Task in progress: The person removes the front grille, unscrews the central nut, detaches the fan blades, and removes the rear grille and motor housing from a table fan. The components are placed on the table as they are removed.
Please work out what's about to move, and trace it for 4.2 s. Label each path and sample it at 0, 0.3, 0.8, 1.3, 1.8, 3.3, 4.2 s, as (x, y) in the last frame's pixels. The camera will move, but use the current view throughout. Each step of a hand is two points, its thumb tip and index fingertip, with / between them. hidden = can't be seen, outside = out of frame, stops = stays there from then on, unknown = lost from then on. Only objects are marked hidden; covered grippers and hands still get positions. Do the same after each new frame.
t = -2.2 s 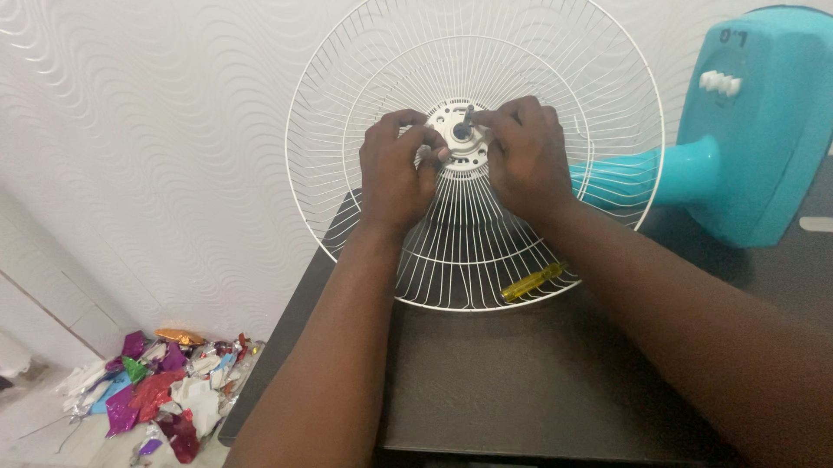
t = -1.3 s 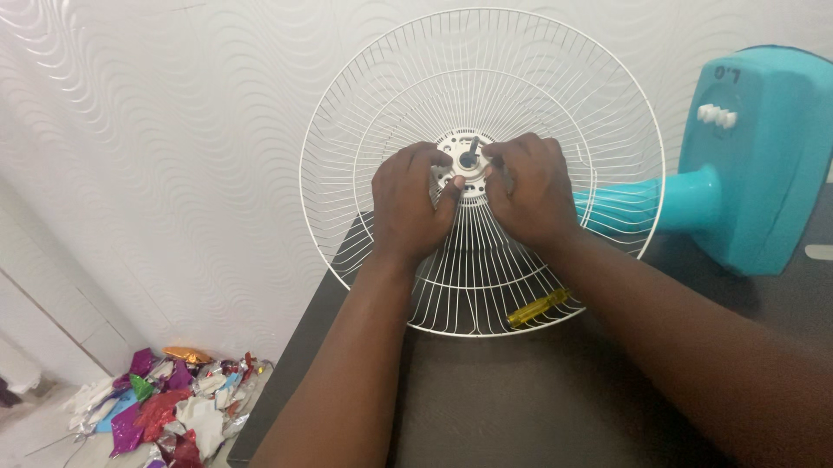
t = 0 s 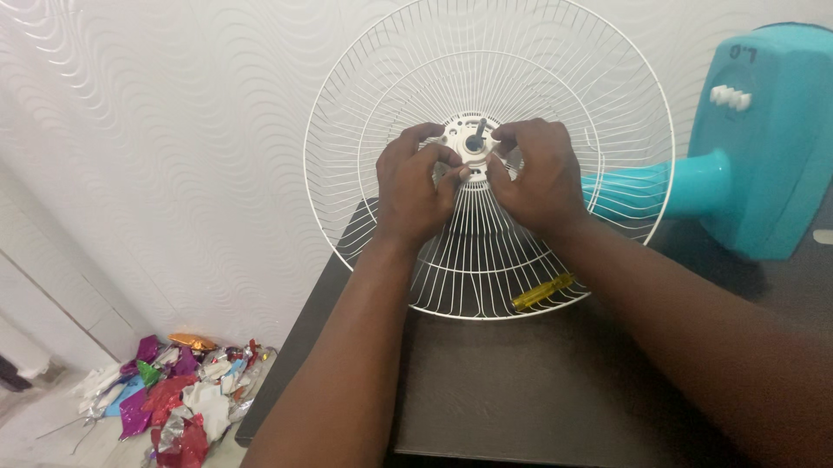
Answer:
left hand: (464, 172)/(455, 167) (474, 177)/(468, 168) (460, 165)/(456, 119) (455, 165)/(449, 136) (452, 171)/(454, 161) (459, 163)/(454, 122) (464, 160)/(452, 130)
right hand: (493, 162)/(499, 136) (486, 161)/(492, 131) (474, 169)/(492, 132) (479, 165)/(492, 132) (492, 159)/(493, 128) stops

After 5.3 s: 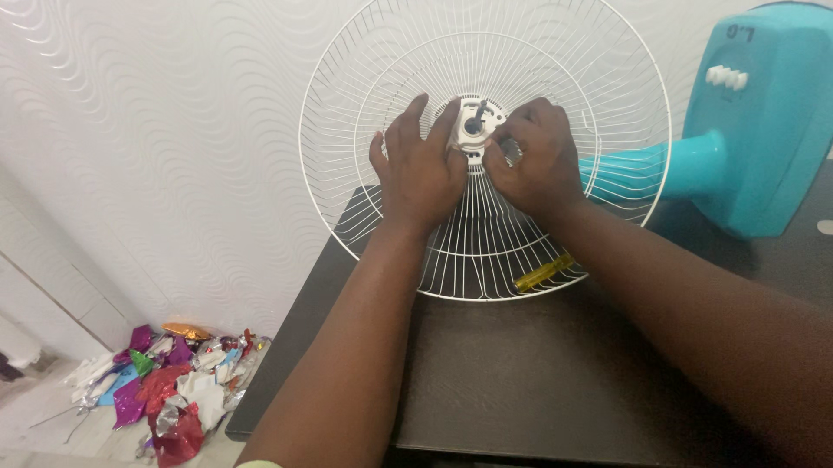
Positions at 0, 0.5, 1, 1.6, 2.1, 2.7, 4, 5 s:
left hand: (455, 150)/(452, 102) (457, 152)/(462, 104) (460, 151)/(458, 105) (455, 151)/(446, 126) (458, 148)/(451, 124) (462, 148)/(462, 104) (460, 151)/(446, 112) (463, 148)/(462, 105)
right hand: (493, 147)/(501, 141) (492, 146)/(499, 141) (491, 148)/(496, 141) (491, 148)/(497, 122) stops

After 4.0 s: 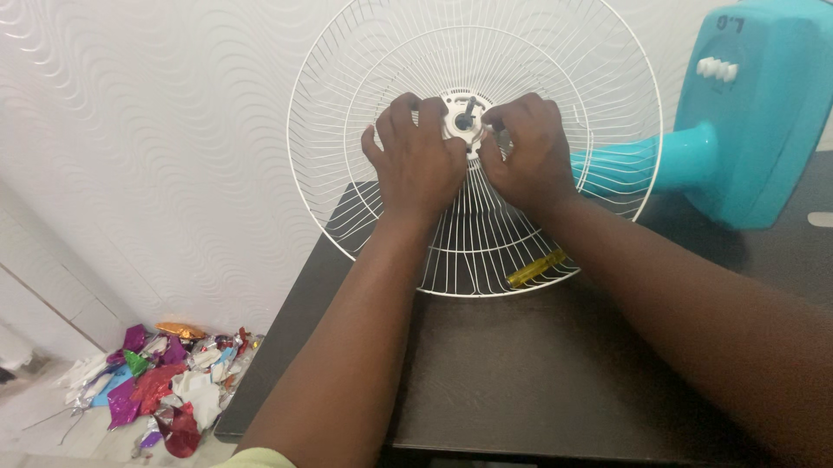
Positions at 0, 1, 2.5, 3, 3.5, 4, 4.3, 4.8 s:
left hand: (452, 145)/(436, 105) (455, 142)/(453, 98) (450, 142)/(446, 105) (453, 143)/(444, 97) (448, 143)/(435, 122) (451, 142)/(453, 97) (450, 140)/(448, 94) (451, 141)/(438, 100)

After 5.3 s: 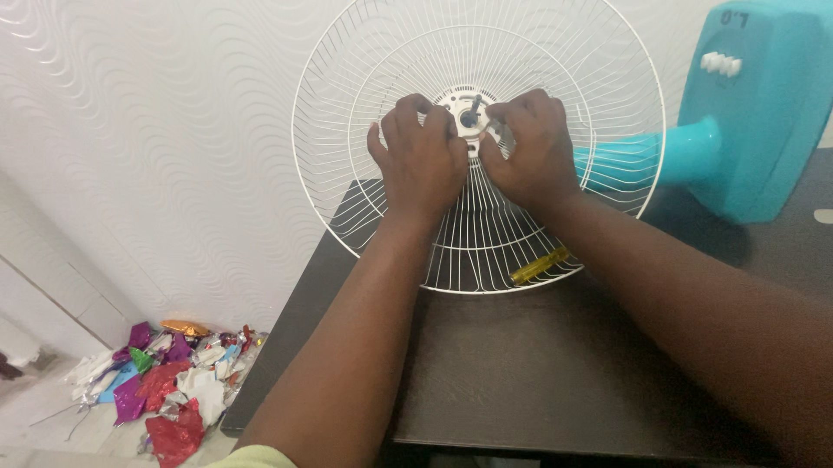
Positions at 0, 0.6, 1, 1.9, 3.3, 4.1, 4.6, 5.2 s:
left hand: (455, 140)/(447, 127) (453, 141)/(448, 94) (454, 144)/(441, 103) (458, 138)/(463, 92) (454, 142)/(439, 117) (454, 144)/(442, 103) (400, 122)/(385, 88) (348, 122)/(286, 110)
right hand: (487, 137)/(494, 113) (490, 136)/(497, 123) (489, 139)/(495, 118) (490, 139)/(493, 132) (491, 141)/(496, 120) stops

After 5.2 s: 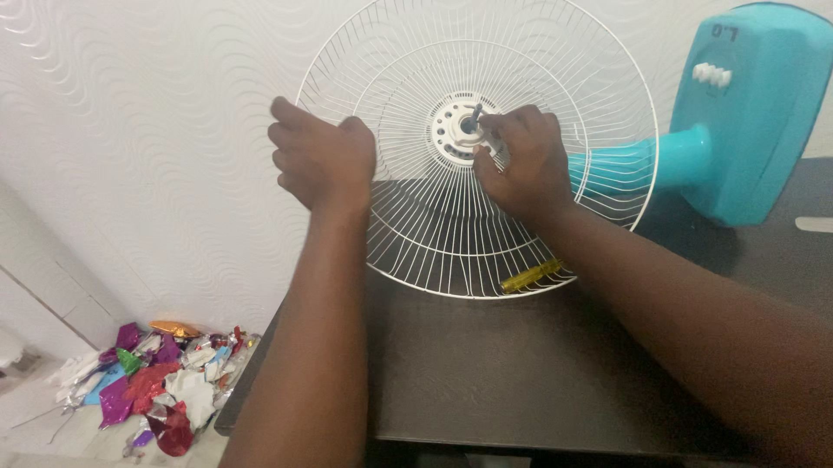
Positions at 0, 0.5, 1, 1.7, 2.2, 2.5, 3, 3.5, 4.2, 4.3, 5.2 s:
white plastic lock nut: (469, 127) (470, 127) (473, 126) (482, 123) (480, 124) (473, 139) (485, 155) (484, 155) (494, 164) (493, 164) (521, 196)
white wire rear grille: (466, 131) (466, 131) (469, 130) (473, 128) (468, 130) (468, 140) (475, 151) (474, 159) (483, 172) (482, 172) (477, 176)
teal table fan body: (677, 160) (677, 160) (677, 160) (677, 153) (667, 154) (664, 146) (642, 131) (611, 130) (611, 130) (610, 130) (608, 140)
left hand: (342, 127)/(278, 113) (370, 160)/(395, 166) (423, 145)/(430, 128) (437, 146)/(441, 126) (442, 147)/(452, 134) (445, 146)/(454, 135) (438, 164)/(446, 156) (428, 167)/(435, 162) (429, 171)/(435, 169) (429, 172)/(435, 171) (361, 138)/(370, 140)
right hand: (483, 153)/(486, 125) (482, 155)/(484, 131) (483, 154)/(487, 110) (459, 143)/(488, 110) (472, 152)/(467, 110) (465, 164)/(454, 131) (468, 167)/(473, 146) (463, 162)/(478, 149) (472, 181)/(484, 155) (478, 173)/(489, 158) (500, 152)/(521, 170)

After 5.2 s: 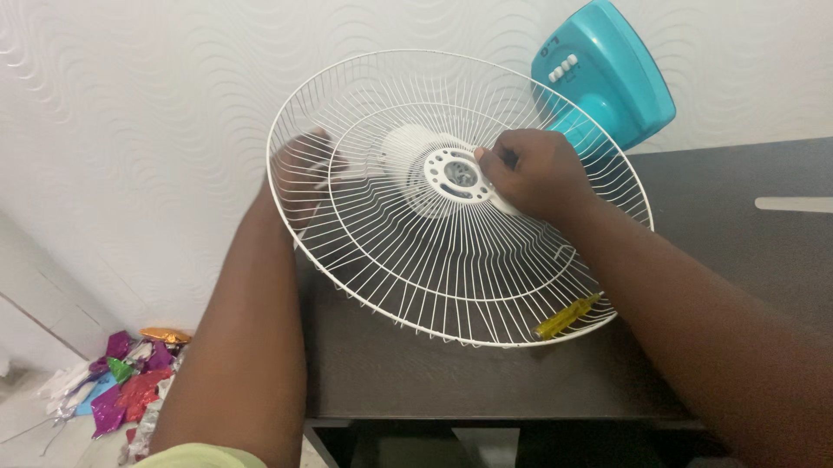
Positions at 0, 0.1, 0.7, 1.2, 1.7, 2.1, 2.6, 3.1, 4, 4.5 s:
white plastic lock nut: (501, 199) (501, 201) (505, 218) (531, 250) (564, 250) (580, 224) (716, 179) outside outside outside
left hand: (340, 144)/(349, 145) (252, 107)/(272, 113) (301, 127)/(310, 138) (429, 124)/(413, 98) (553, 254)/(524, 219) (571, 217)/(541, 191) (713, 186)/(683, 161) outside outside outside
right hand: (479, 156)/(501, 173) (480, 156)/(501, 170) (482, 175)/(503, 170) (496, 182)/(514, 182) (543, 168)/(557, 179) (579, 190)/(577, 189) (748, 172)/(741, 156) outside outside outside

